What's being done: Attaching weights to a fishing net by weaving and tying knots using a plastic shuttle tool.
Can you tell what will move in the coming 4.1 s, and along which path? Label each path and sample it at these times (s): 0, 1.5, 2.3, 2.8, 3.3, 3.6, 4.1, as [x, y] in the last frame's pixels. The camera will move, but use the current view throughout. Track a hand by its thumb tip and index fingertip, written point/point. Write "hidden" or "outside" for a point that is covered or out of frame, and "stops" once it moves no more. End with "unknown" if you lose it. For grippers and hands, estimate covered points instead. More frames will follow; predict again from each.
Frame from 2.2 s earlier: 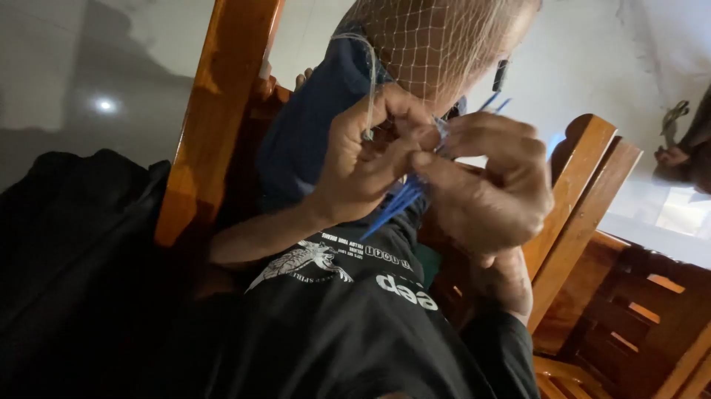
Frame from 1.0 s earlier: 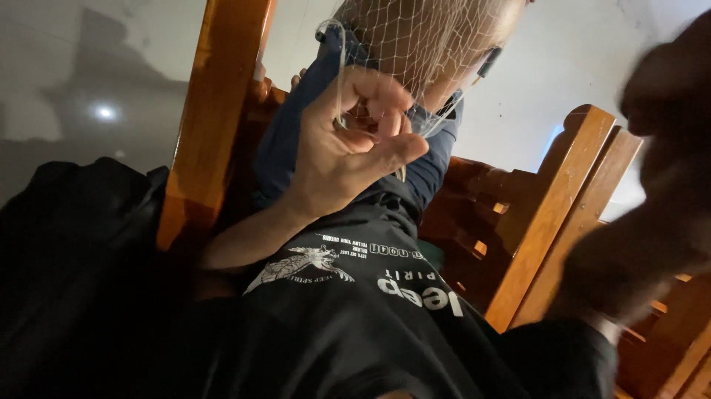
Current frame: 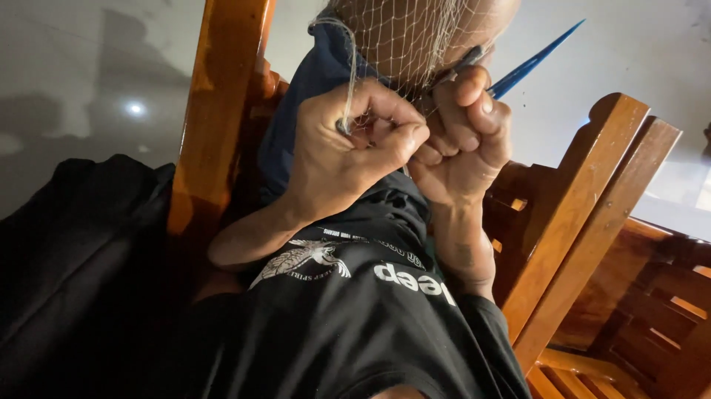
blue plastic netting shuttle: [502, 86] [486, 215] [290, 325] [479, 111] [470, 106] [469, 105] [444, 123]
left hand: [420, 127]/[416, 133] [383, 121]/[389, 118] [401, 146]/[396, 135] [374, 105]/[374, 114] [371, 112]/[365, 108] [373, 104]/[369, 106] [402, 117]/[390, 110]
right hand: [477, 100]/[465, 98] [437, 216]/[436, 190] [292, 281]/[263, 267] [474, 96]/[476, 95] [462, 87]/[460, 97] [458, 85]/[458, 96] [458, 94]/[431, 97]

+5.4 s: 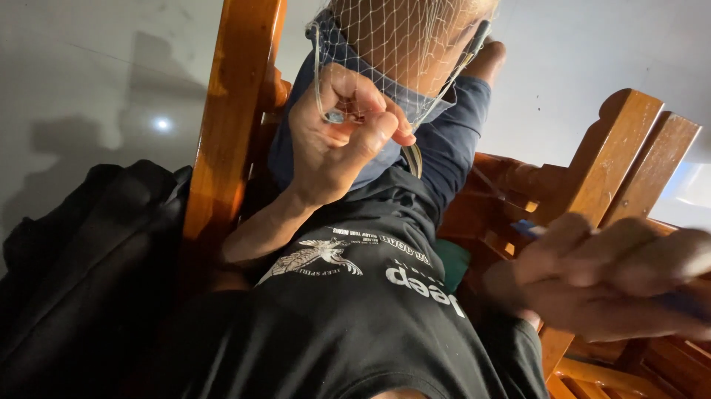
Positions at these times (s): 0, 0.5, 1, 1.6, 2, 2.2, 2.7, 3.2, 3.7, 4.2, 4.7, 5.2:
blue plastic netting shuttle: [617, 272] [640, 197] [603, 158] [483, 25] [452, 39] [442, 62] [358, 214] [307, 253] [297, 269] [429, 152] [406, 136] [459, 225]
white fishing net with weighted edge cord: [394, 58] [394, 53] [375, 48] [362, 42] [356, 19] [347, 11] [360, 33] [350, 33] [349, 44] [352, 48] [357, 47] [364, 45]
left hand: [388, 117]/[374, 115] [398, 132]/[391, 117] [358, 100]/[374, 110] [357, 105]/[361, 120] [340, 180]/[345, 117] [377, 146]/[364, 114] [358, 116]/[379, 112] [346, 132]/[347, 130] [334, 149]/[350, 137] [355, 125]/[351, 124] [367, 132]/[366, 132] [381, 127]/[376, 132]
right hand: [679, 308]/[661, 312] outside/[696, 232] [537, 208]/[545, 180] [445, 5]/[427, 31] [438, 16]/[427, 60] [441, 89]/[417, 87] [364, 263]/[348, 253] [325, 250]/[298, 246] [303, 261]/[283, 257] [437, 148]/[426, 139] [407, 129]/[412, 115] [458, 275]/[480, 242]

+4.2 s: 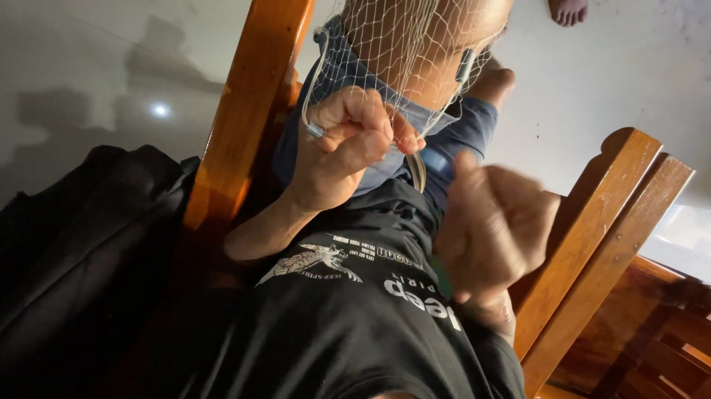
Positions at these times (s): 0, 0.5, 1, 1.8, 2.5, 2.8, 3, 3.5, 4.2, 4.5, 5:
blue plastic netting shuttle: [458, 173] [438, 156] [487, 250] [517, 308] [608, 313] [514, 316] [448, 307] [434, 298] [445, 206] [518, 211] [496, 75]
white fishing net with weighted edge cord: [394, 64] [400, 64] [407, 63] [415, 69] [422, 66] [410, 60] [412, 61] [410, 64] [406, 56] [404, 50] [383, 46]
left hand: [387, 139]/[383, 137] [399, 148]/[397, 148] [412, 144]/[407, 148] [392, 128]/[389, 132] [437, 147]/[430, 153] [395, 139]/[383, 131] [405, 151]/[404, 136] [392, 154]/[388, 137] [375, 116]/[368, 112] [367, 110]/[365, 106] [367, 119]/[372, 124]
right hand: [464, 170]/[459, 161] [438, 148]/[449, 137] [482, 299]/[508, 269] [544, 342]/[555, 343] [658, 362]/[673, 360] [525, 319]/[540, 310] [467, 335]/[451, 291] [449, 291]/[431, 283] [439, 205]/[443, 196] [503, 213]/[491, 211] [467, 61]/[460, 68]

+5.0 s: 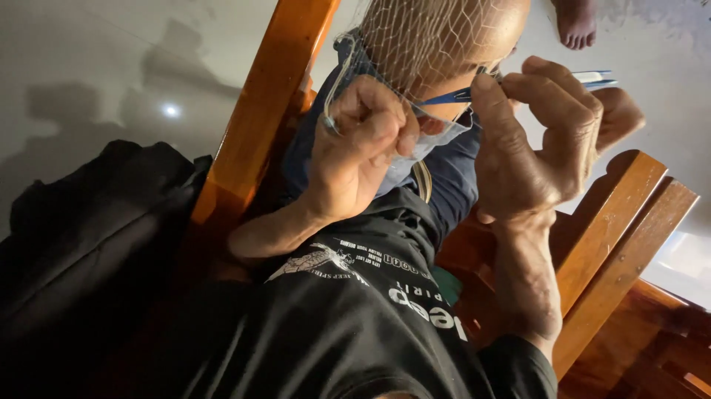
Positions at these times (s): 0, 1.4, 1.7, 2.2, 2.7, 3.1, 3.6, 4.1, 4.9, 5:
blue plastic netting shuttle: [517, 88] hidden [569, 82] [656, 120] outside [485, 313] [560, 213] [504, 55] [435, 120] [432, 140]
white fishing net with weighted edge cord: [411, 55] [433, 47] [443, 48] [441, 59] [438, 57] [434, 62] [404, 53] [384, 57] [389, 48] [392, 42]
left hand: [391, 123]/[395, 129] [449, 124]/[451, 132] [448, 124]/[433, 142] [440, 125]/[435, 136] [425, 117]/[429, 134] [436, 129]/[429, 145] [379, 131]/[378, 88] [372, 156]/[386, 84] [388, 156]/[396, 94] [372, 170]/[383, 110]
right hand: [489, 73]/[483, 80] [544, 149]/[486, 150] [516, 113]/[522, 72] unknown

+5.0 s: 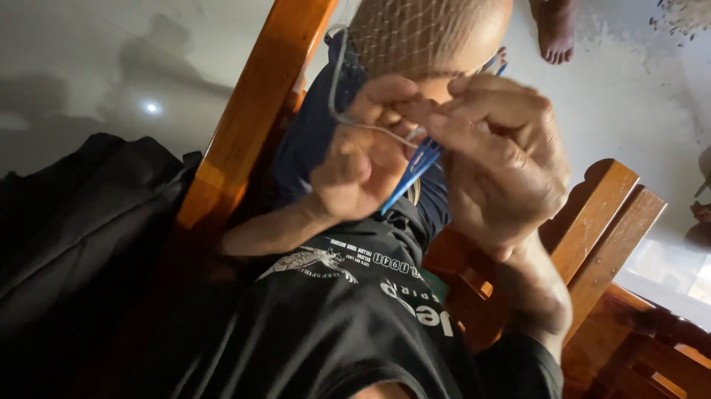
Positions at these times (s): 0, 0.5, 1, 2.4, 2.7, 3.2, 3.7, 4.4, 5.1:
blue plastic netting shuttle: [441, 142] [413, 196] [240, 306] [465, 107] [509, 82] [485, 113] [602, 206] [569, 56] [572, 47]
white fishing net with weighted edge cord: [405, 47] [420, 50] [392, 55] [403, 63] [410, 73] [413, 76] [414, 75] [399, 66] [385, 68]
left hand: [379, 170]/[394, 111] [405, 137]/[406, 128] [377, 145]/[386, 119] [383, 127]/[387, 145] [390, 132]/[391, 143] [397, 137]/[394, 143] [404, 136]/[400, 147] [375, 115]/[382, 120] [369, 118]/[376, 120]
right hand: [452, 125]/[438, 124] [422, 218]/[396, 195] [234, 287]/[203, 290] [451, 59]/[489, 77] [495, 67]/[532, 79] [492, 86]/[492, 98] [632, 213]/[650, 221] [508, 79]/[473, 98] [531, 65]/[514, 65]

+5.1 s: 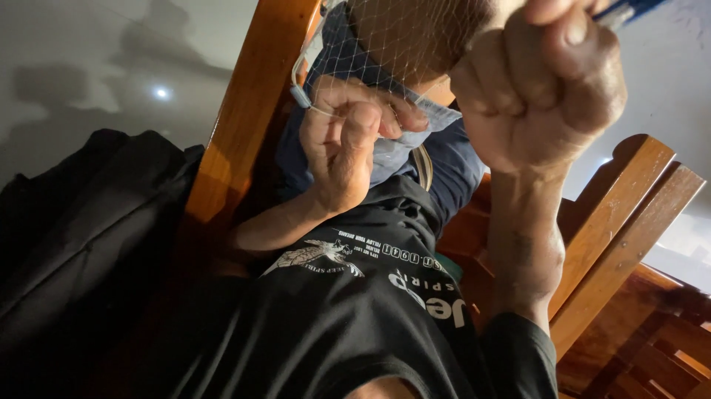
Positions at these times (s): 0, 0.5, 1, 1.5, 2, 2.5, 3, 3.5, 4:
blue plastic netting shuttle: [617, 13] [463, 292] [447, 297] [366, 262] [482, 163] [478, 143] [472, 146] [477, 146] [485, 136]
white fishing net with weighted edge cord: [383, 50] [419, 50] [425, 62] [439, 72] [428, 64] [414, 63] stops
left hand: [366, 109]/[376, 110] [440, 131]/[439, 115] [404, 135]/[401, 127] [403, 177]/[417, 160] [393, 130]/[393, 133] [390, 134]/[384, 141] [381, 128]/[386, 138] [382, 130]/[392, 118] [384, 123]/[400, 146]
right hand: [561, 39]/[539, 41] [425, 251]/[404, 253] [411, 258]/[404, 236] [392, 225]/[365, 199] [481, 162]/[495, 143] [477, 145]/[485, 124] [464, 144]/[476, 124] [460, 147]/[475, 127] [475, 135]/[477, 118]

